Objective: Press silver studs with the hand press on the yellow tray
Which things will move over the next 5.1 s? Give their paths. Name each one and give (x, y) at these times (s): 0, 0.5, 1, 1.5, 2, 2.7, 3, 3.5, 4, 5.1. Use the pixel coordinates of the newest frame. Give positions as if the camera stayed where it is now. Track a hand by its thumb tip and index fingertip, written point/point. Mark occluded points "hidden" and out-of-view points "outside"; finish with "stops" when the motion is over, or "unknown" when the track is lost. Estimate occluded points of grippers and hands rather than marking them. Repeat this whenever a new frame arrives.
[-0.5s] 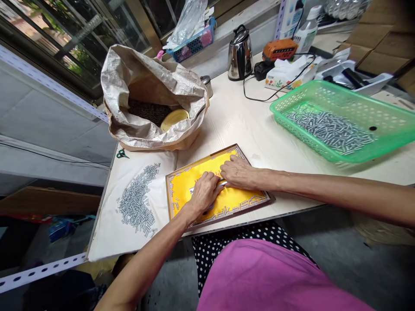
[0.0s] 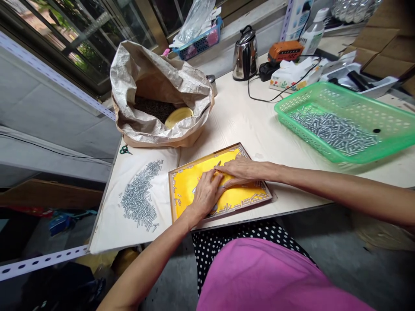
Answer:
silver hand press pliers: (211, 181) (209, 189) (204, 188) (208, 181) (209, 183) (209, 180) (208, 180) (206, 181) (207, 181) (214, 181)
left hand: (226, 186)/(224, 177) (234, 194)/(231, 196) (221, 201)/(224, 203) (230, 193)/(233, 192) (209, 174)/(210, 175) (197, 185)/(196, 185) (202, 189)/(200, 194) (203, 194)/(201, 199) (203, 193)/(201, 198) (220, 185)/(217, 174)
right hand: (223, 185)/(215, 170) (218, 162)/(217, 166) (218, 169)/(221, 171) (225, 162)/(226, 160) (204, 164)/(201, 162) (219, 190)/(220, 184) (223, 184)/(223, 188) (223, 184)/(222, 188) (218, 189)/(215, 172) (226, 184)/(221, 170)

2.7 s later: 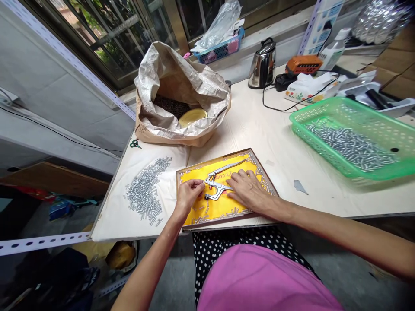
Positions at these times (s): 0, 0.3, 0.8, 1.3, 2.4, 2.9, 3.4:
left hand: (206, 184)/(204, 184) (210, 189)/(207, 193) (210, 194)/(208, 198) (211, 193)/(208, 197) (228, 187)/(226, 175) (229, 191)/(229, 189) (206, 189)/(210, 182)
right hand: (227, 191)/(228, 186) (232, 186)/(231, 190) (231, 186)/(230, 190) (226, 190)/(224, 174) (233, 186)/(230, 172) (230, 183)/(230, 172) (229, 166)/(230, 169)

